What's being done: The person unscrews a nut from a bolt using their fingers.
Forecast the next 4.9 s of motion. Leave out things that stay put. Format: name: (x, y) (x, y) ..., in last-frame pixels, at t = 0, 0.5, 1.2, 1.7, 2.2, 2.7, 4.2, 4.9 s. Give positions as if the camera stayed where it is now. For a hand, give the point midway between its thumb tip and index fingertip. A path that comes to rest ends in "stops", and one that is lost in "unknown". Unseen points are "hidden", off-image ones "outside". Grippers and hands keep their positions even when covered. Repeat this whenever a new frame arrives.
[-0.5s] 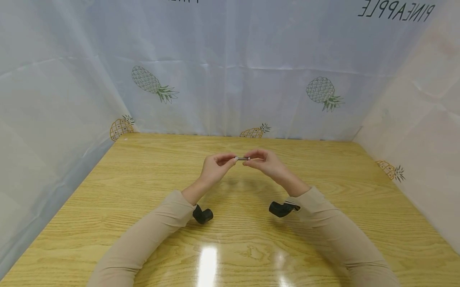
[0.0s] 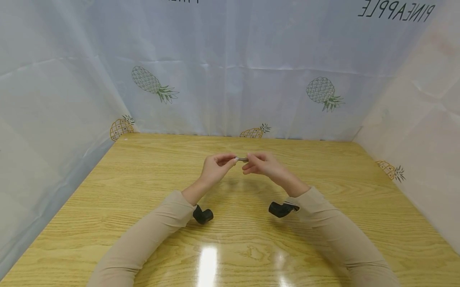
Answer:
silver metal bolt: (242, 159) (241, 159) (241, 159) (241, 159) (240, 161) (240, 163) (235, 171) (231, 178)
small silver hex nut: (248, 159) (247, 159) (250, 158) (250, 159) (250, 161) (252, 164) (256, 171) (259, 174)
left hand: (236, 159) (236, 159) (236, 159) (235, 159) (235, 160) (235, 163) (230, 171) (228, 177)
right hand: (244, 158) (245, 160) (246, 160) (247, 161) (248, 162) (250, 164) (256, 174) (258, 176)

